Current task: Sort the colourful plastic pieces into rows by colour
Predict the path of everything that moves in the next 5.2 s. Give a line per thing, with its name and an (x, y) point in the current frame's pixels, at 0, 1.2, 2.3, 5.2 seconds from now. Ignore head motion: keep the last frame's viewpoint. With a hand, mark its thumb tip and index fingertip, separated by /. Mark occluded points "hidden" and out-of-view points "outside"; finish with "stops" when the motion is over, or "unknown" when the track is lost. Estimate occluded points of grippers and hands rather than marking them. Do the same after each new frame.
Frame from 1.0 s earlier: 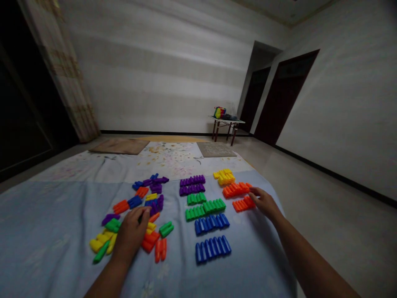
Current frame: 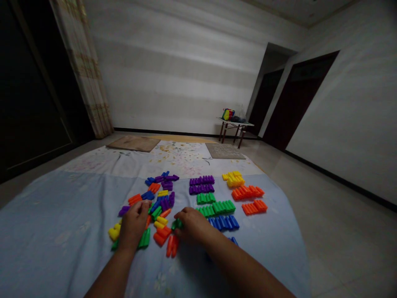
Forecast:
green plastic block: (177, 224) hidden (201, 212) (201, 212)
orange plastic block: (162, 235) (162, 235) (166, 235) (241, 191)
right hand: (175, 233)/(173, 219) (188, 229)/(180, 218) (173, 240)/(170, 231) (275, 204)/(268, 205)

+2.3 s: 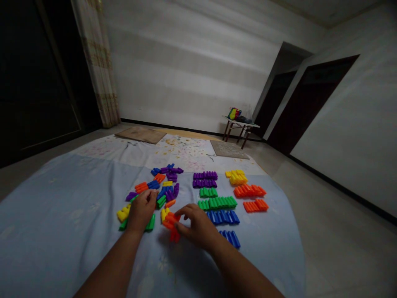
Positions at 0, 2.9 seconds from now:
orange plastic block: (171, 221) (243, 188)
right hand: (177, 225)/(175, 217) (276, 203)/(269, 204)

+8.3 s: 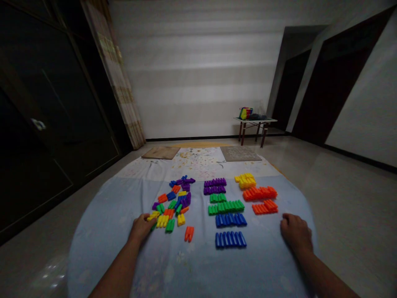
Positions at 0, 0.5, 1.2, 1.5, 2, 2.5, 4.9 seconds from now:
yellow plastic block: (153, 217) (154, 210) (202, 213) (201, 212) (201, 212) (201, 212) (236, 177)
left hand: (155, 218)/(150, 216) (158, 213)/(151, 208) (201, 218)/(201, 210) (193, 218)/(194, 209) (195, 220)/(197, 215) (193, 222)/(197, 219) unknown
right hand: (285, 220)/(284, 216) (285, 220)/(283, 216) (284, 219)/(282, 216) (285, 220)/(282, 215) (286, 218)/(283, 215) (221, 216)/(216, 210) (240, 176)/(235, 174)

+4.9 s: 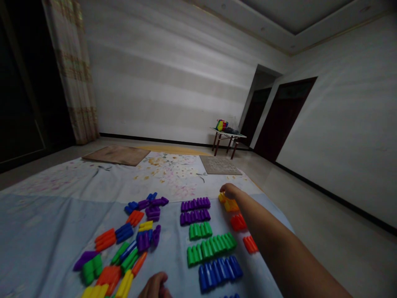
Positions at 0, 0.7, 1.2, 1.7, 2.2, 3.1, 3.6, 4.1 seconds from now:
purple plastic block: (156, 236) (156, 236) (156, 236) (156, 236) (156, 236) (169, 251) (210, 210) (216, 216)
right hand: (227, 196)/(220, 193) (220, 195)/(223, 192) (220, 197)/(222, 195) (220, 189)/(218, 188) (164, 242)/(158, 226) (170, 268)/(163, 249) (209, 219)/(205, 207) (221, 223)/(214, 216)

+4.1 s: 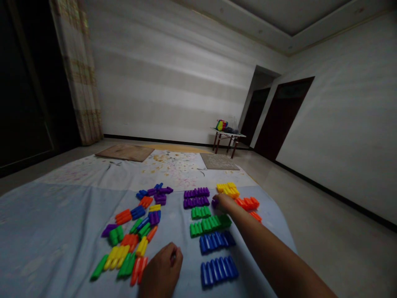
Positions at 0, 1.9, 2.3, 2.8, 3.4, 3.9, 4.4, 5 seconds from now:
purple plastic block: (215, 203) (197, 201) (200, 200) (201, 199) (201, 199) hidden hidden hidden
right hand: (219, 208)/(213, 202) (199, 203)/(194, 199) (202, 203)/(196, 199) (203, 202)/(195, 197) (204, 202)/(196, 196) (196, 203)/(186, 195) (193, 204)/(185, 197) (193, 201)/(188, 202)

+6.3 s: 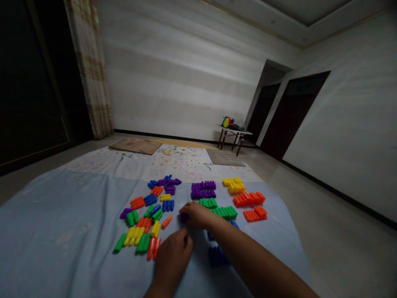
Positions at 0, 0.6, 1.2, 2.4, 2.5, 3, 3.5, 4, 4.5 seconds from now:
purple plastic block: (184, 216) (184, 216) (200, 181) (195, 185) stops
purple plastic block: (170, 192) (170, 192) (170, 192) (173, 195) (173, 195) (179, 207) (177, 208) (212, 180) (212, 183)
right hand: (188, 223)/(179, 213) (186, 221)/(179, 211) (202, 184)/(197, 177) unknown

